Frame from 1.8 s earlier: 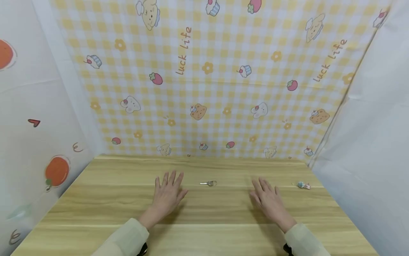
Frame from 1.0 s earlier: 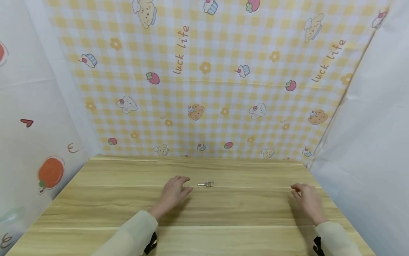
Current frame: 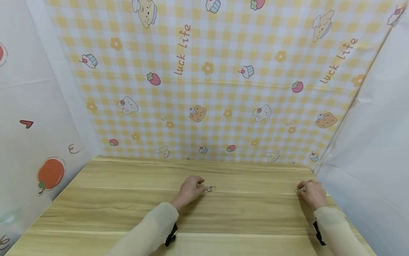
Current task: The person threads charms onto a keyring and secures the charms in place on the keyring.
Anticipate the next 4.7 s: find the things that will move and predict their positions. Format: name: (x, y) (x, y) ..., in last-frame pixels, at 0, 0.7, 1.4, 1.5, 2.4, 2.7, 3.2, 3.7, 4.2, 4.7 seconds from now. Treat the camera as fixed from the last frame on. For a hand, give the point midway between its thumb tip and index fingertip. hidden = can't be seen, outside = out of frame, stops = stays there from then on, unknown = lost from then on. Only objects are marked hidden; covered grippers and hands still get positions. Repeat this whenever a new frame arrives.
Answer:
metal key on a keyring: (210, 189) (211, 188) (213, 188) (214, 189) (216, 191) (219, 196) (217, 199) (215, 199) stops
blue and pink figurine charm: (303, 190) hidden hidden hidden hidden hidden hidden hidden (216, 206) (219, 207)
left hand: (203, 186) (209, 187) (211, 190) (210, 189) (213, 190) (217, 193) (214, 195) stops
right hand: (298, 192) (298, 192) (297, 192) (297, 192) (247, 188) (232, 194) (220, 195) (218, 196) stops

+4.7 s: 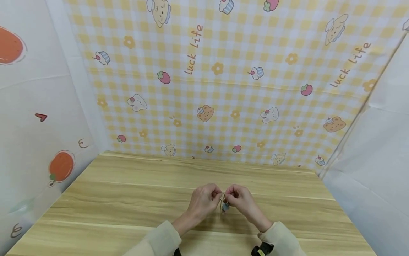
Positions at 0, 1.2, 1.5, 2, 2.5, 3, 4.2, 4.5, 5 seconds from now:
blue and pink figurine charm: (226, 206) (234, 208) (232, 208) (230, 207) (229, 207) stops

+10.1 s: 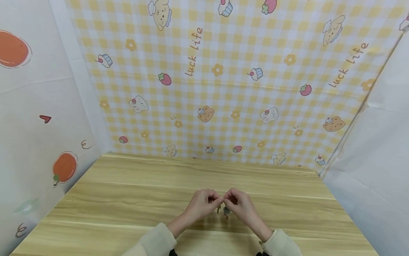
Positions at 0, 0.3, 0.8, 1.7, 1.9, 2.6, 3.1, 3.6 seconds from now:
metal key on a keyring: (219, 207) (219, 206) (220, 207) (220, 205) (217, 204) (212, 211) (209, 220) hidden
blue and pink figurine charm: (226, 212) (227, 211) (227, 212) (230, 217) (235, 215) (229, 214) (226, 219) hidden
left hand: (220, 203) (219, 203) (220, 203) (219, 200) (217, 199) (209, 211) (205, 219) unknown
right hand: (222, 203) (222, 202) (222, 203) (222, 201) (220, 203) (221, 219) (220, 224) unknown

